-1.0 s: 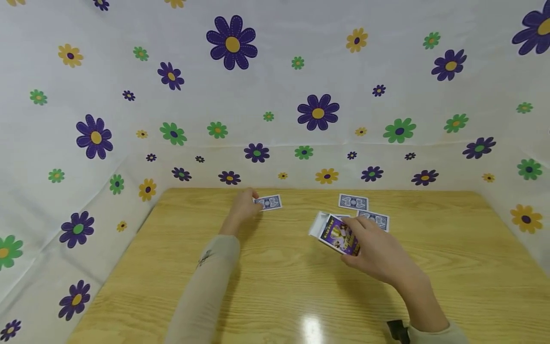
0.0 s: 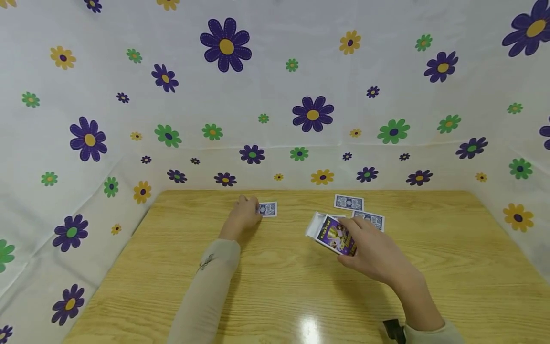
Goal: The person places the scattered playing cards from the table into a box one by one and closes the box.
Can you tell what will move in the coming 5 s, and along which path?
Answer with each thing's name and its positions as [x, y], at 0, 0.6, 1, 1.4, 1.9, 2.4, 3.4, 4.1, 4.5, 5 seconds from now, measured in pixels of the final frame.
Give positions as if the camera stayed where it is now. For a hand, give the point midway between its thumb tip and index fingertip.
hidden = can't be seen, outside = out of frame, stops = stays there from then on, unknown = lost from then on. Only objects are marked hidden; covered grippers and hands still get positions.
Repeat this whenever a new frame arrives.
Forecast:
blue-backed playing card: [264, 209] [268, 215] [272, 216] [271, 218] [266, 217] [268, 219] [279, 219] [292, 217] [295, 223] [295, 226]
left hand: [252, 211] [253, 213] [255, 209] [253, 217] [252, 215] [253, 218] [260, 204] [271, 213] [275, 217] [270, 213]

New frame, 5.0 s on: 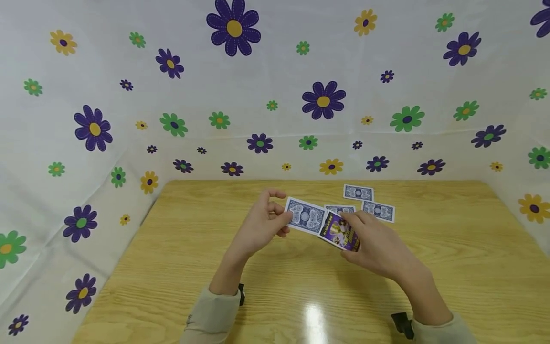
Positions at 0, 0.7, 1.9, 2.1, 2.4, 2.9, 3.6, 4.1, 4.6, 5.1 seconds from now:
purple playing card box: [340, 231] [339, 231] [339, 230] [339, 230] [340, 230] [343, 229] [379, 210] [383, 209] [377, 213] [371, 215]
blue-backed playing card: [341, 210] [341, 210] [341, 210] [341, 210] [341, 210] [341, 210] [341, 210] [344, 213] [335, 219] [312, 226]
left hand: [279, 203] [283, 204] [292, 209] [292, 209] [293, 210] [292, 210] [316, 206] [325, 210] [313, 217] [295, 221]
right hand: [329, 230] [327, 231] [329, 230] [329, 230] [329, 230] [332, 227] [366, 212] [370, 210] [363, 213] [359, 216]

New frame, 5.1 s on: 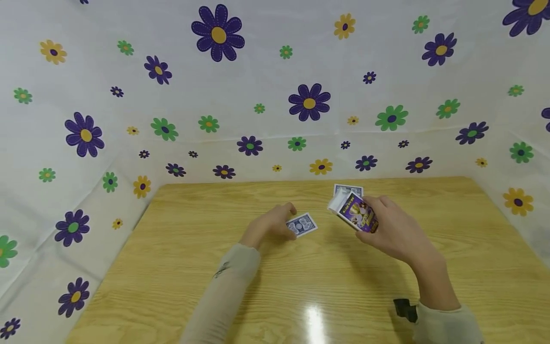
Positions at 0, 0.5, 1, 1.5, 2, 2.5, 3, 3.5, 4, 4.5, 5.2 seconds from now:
purple playing card box: [358, 213] [354, 217] [352, 218] [350, 218] [345, 222] [339, 224] [336, 226] stops
blue-backed playing card: [301, 226] [289, 229] [278, 225] [275, 229] [284, 223] [291, 208] [296, 208] [298, 209] [298, 210] [299, 210] [304, 212]
left hand: [286, 221] [273, 230] [268, 225] [269, 213] [269, 206] [273, 203] [278, 204] [279, 202] [277, 201] [279, 202] [284, 203]
right hand: [346, 214] [342, 217] [340, 217] [339, 218] [334, 221] [329, 223] [326, 225] stops

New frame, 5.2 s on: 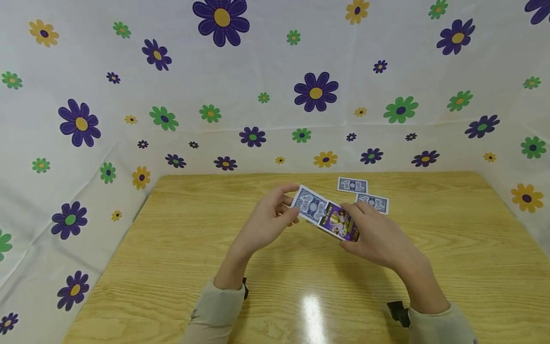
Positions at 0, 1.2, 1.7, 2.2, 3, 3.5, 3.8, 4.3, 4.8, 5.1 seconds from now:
purple playing card box: [340, 224] [340, 222] [340, 220] [348, 216] [380, 198] [387, 197] [379, 201] [366, 207] stops
blue-backed playing card: [373, 204] [373, 204] [373, 204] [373, 204] [362, 203] [363, 204] [344, 206] [300, 218] [289, 225] [288, 225]
left hand: [289, 197] [297, 205] [291, 213] [291, 215] [337, 208] [345, 210] [324, 214] [288, 231] [271, 225] [274, 222]
right hand: [328, 221] [328, 221] [329, 220] [336, 216] [366, 200] [374, 200] [366, 203] [354, 207] [352, 209] [350, 210]

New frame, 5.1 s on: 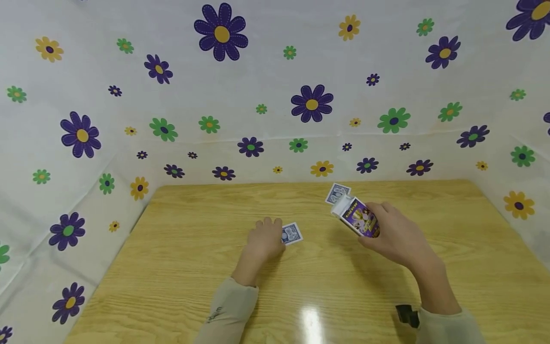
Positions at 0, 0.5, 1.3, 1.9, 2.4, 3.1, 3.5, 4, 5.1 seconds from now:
purple playing card box: [361, 219] [359, 219] [353, 223] [350, 227] [346, 230] [344, 228] stops
blue-backed playing card: [286, 234] [288, 242] [292, 236] [296, 224] [306, 214] [305, 217] [305, 218] [303, 220] [309, 221]
left hand: [272, 232] [270, 242] [278, 230] [281, 210] [283, 214] [282, 213] [282, 214] [280, 215] [285, 211]
right hand: [347, 219] [346, 219] [343, 222] [340, 226] [334, 228] [330, 224] [327, 226] stops

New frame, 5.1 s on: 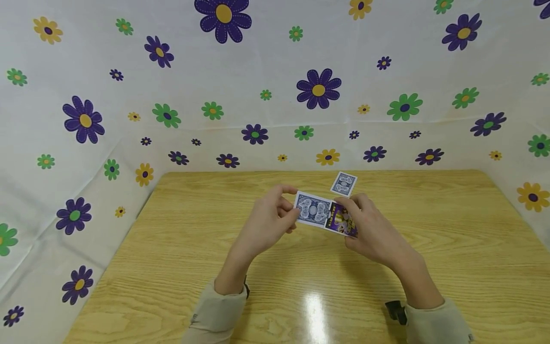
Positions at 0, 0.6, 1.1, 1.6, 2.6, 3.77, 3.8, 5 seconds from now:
purple playing card box: [345, 220] [345, 220] [346, 219] [347, 218] [373, 205] [372, 209] [372, 209] [367, 213]
blue-backed playing card: [313, 210] [315, 208] [327, 211] [330, 211] hidden hidden hidden hidden
blue-backed playing card: [344, 183] [344, 183] [344, 183] [344, 183] [344, 183] [327, 194] [327, 194] [314, 212]
left hand: [289, 200] [290, 199] [301, 207] [310, 217] [312, 209] [305, 197] [305, 198] [298, 206]
right hand: [329, 217] [329, 215] [329, 214] [331, 213] [358, 203] [358, 207] [358, 207] [353, 211]

